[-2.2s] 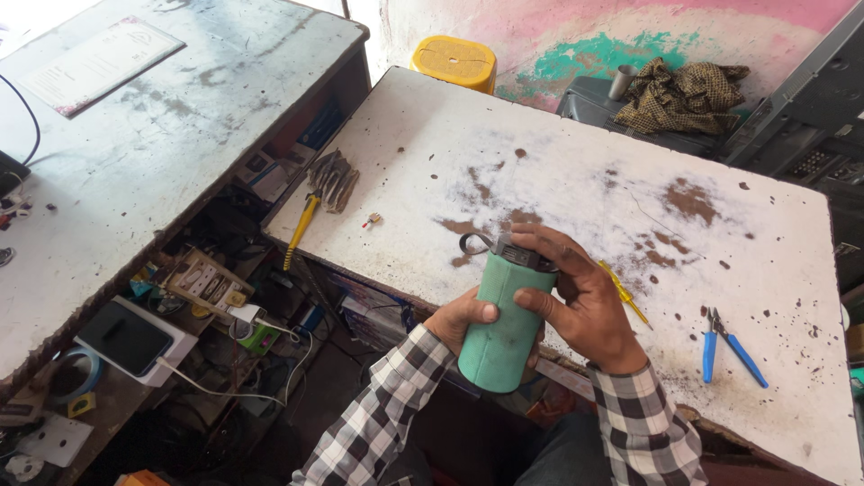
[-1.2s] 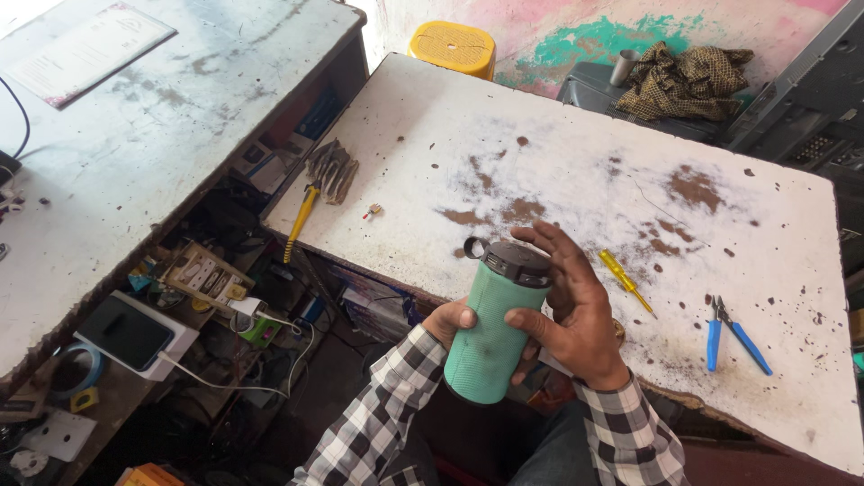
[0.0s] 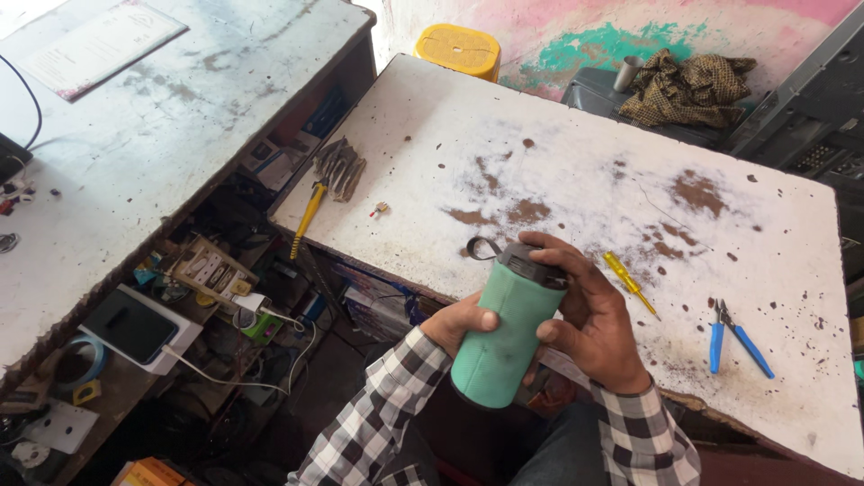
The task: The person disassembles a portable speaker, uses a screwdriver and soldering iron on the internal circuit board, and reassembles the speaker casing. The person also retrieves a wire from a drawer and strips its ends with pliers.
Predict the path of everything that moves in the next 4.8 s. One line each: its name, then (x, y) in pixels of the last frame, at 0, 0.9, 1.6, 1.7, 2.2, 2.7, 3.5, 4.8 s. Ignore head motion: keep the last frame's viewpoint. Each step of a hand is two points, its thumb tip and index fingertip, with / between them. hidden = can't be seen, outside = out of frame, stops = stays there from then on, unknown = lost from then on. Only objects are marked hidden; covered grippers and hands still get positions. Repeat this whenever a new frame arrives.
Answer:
green cylindrical speaker body: (505, 333) (510, 249) (516, 254) (524, 265) (498, 246) (496, 250) (492, 238) (525, 238)
black speaker end cap with red circuit board: (535, 265) (539, 228) (580, 268) (583, 280) (561, 289) (555, 296) (543, 291) (533, 313)
left hand: (491, 318)/(547, 304) (528, 285)/(516, 226) (532, 288)/(511, 222) (522, 295)/(516, 228) (498, 287)/(530, 234) (494, 280)/(531, 239) (491, 283)/(530, 242) (510, 253)/(558, 259)
right hand: (540, 332)/(537, 257) (524, 256)/(544, 207) (578, 293)/(578, 238) (574, 309)/(589, 258) (550, 311)/(568, 266) (556, 322)/(560, 273) (531, 306)/(579, 261) (507, 327)/(542, 312)

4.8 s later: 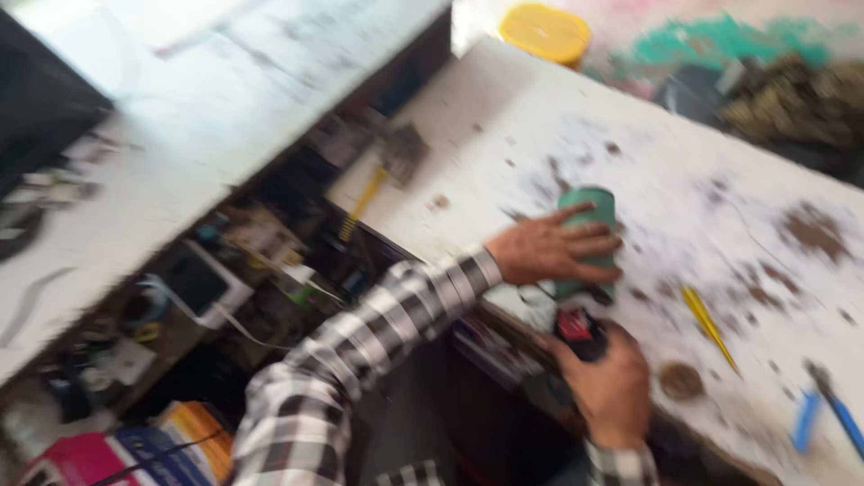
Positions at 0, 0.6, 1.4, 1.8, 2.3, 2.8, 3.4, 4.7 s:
green cylindrical speaker body: (586, 246) (615, 257) (626, 259) (605, 249) stops
black speaker end cap with red circuit board: (579, 329) (557, 315) (591, 344) (596, 342) (599, 339) (600, 340) (599, 347) (599, 347)
yellow soldering iron: (374, 185) (374, 185) (374, 185) (374, 185) (374, 185) (374, 185) (374, 185) (647, 422)
left hand: (565, 257)/(621, 275) (570, 231)/(615, 202) (580, 357)/(565, 353) (592, 368)/(573, 319) (597, 367)/(572, 335) (598, 370)/(571, 339) (595, 376)/(564, 322) outside
right hand: (547, 340)/(590, 330) (587, 334)/(622, 330) (615, 308)/(644, 280) (613, 352)/(627, 336) (620, 345)/(624, 329) (620, 350)/(626, 336) (619, 395)/(626, 388) (621, 459)/(639, 438)

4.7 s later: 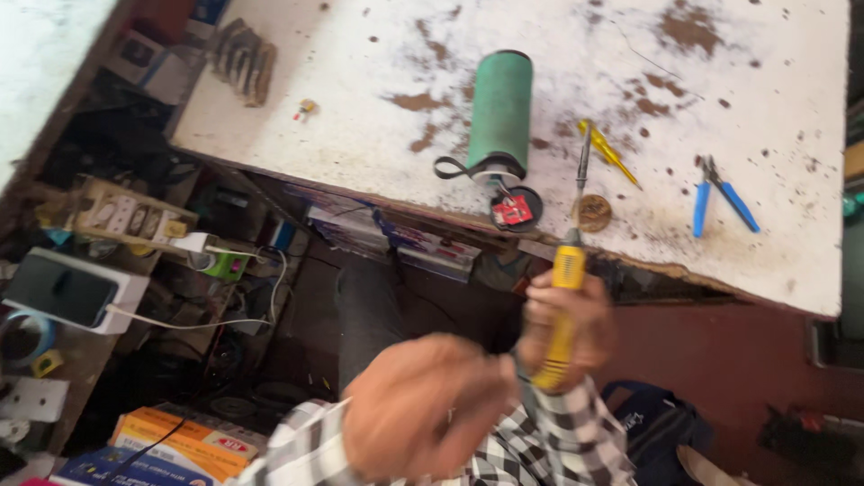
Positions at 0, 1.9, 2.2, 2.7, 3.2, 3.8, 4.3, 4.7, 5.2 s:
yellow soldering iron: (570, 263) (693, 328) (661, 286) (659, 272) (578, 263) (567, 254) (566, 250) stops
left hand: (499, 387)/(496, 356) (561, 445)/(611, 464) (481, 246)/(490, 221) (523, 224)/(495, 186) stops
right hand: (548, 299)/(560, 276) (708, 329)/(695, 317) (667, 284)/(667, 273) (666, 277)/(666, 270) (582, 266)/(588, 246) (566, 256)/(570, 232) (565, 253)/(570, 230) (563, 252)/(570, 231) (556, 255)/(560, 231)

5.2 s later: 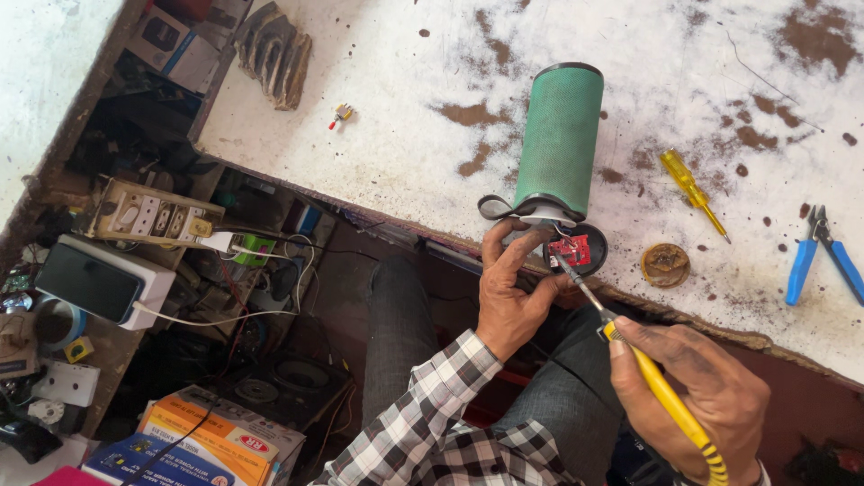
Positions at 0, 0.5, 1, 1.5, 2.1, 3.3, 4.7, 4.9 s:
yellow soldering iron: (621, 339) (616, 340) (620, 342) (618, 338) (625, 336) (756, 392) (620, 335) (619, 336)
right hand: (616, 344)/(626, 319) (610, 344)/(621, 321) (614, 343)/(626, 324) (611, 341)/(624, 320) (618, 339)/(629, 313) (785, 397)/(756, 379) (621, 336)/(627, 314) (620, 337)/(627, 316)

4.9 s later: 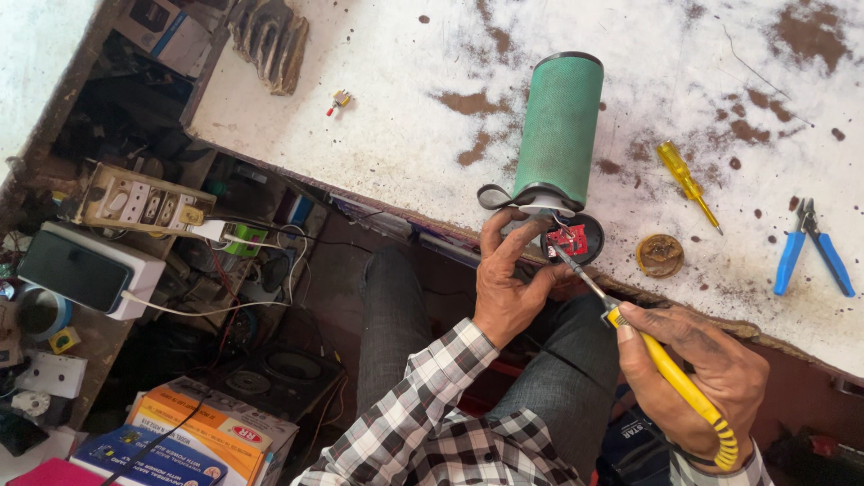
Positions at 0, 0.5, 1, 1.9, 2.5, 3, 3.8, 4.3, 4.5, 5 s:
yellow soldering iron: (625, 325) (626, 326) (628, 330) (624, 331) (618, 332) (758, 382) (752, 397) (482, 150) (355, 114) (276, 90)
left hand: (567, 269)/(547, 225) (567, 270)/(547, 226) (568, 270)/(547, 226) (569, 270)/(549, 225) (567, 271)/(551, 225) (570, 269)/(546, 226) (570, 273)/(541, 226) (422, 303)/(406, 282) (299, 346)/(280, 336) (316, 314)/(302, 301)
right hand: (625, 326)/(633, 306) (627, 327)/(635, 307) (629, 332)/(636, 311) (623, 335)/(631, 310) (612, 334)/(619, 312) (789, 384)/(759, 367) (786, 399)/(756, 398) (453, 200)/(452, 157) (333, 148)/(316, 108) (303, 149)/(270, 110)

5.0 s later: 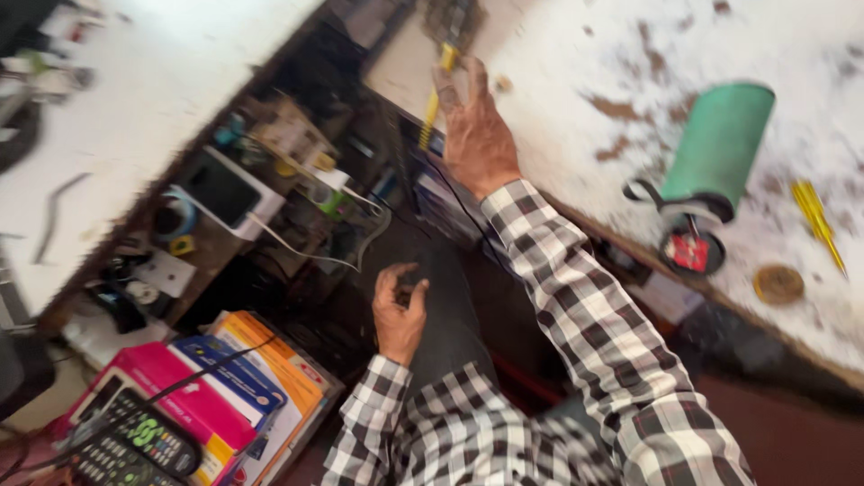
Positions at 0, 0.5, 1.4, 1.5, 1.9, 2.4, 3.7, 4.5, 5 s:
yellow soldering iron: (444, 68) (426, 59) stops
wooden drawer full of tools: hidden (572, 242) (592, 282) (597, 294) (588, 299) (592, 306) (576, 297) (584, 297) (568, 302)
thin whitish wire: hidden hidden hidden hidden hidden hidden (651, 303) (672, 387) (644, 349)
left hand: (422, 282)/(413, 267) (450, 239)/(438, 223) (506, 283)/(484, 269) (507, 313)/(496, 302) (515, 316)/(505, 308) (528, 303)/(523, 295) (517, 310)/(508, 274) (526, 365)/(530, 332) (525, 356)/(531, 337)
right hand: (461, 124)/(447, 83) (574, 259)/(597, 238) (581, 341)/(573, 318) (582, 359)/(572, 336) (554, 365)/(555, 342) (592, 385)/(585, 370) (667, 314)/(669, 305) (729, 383)/(723, 378) (663, 308)/(667, 307)

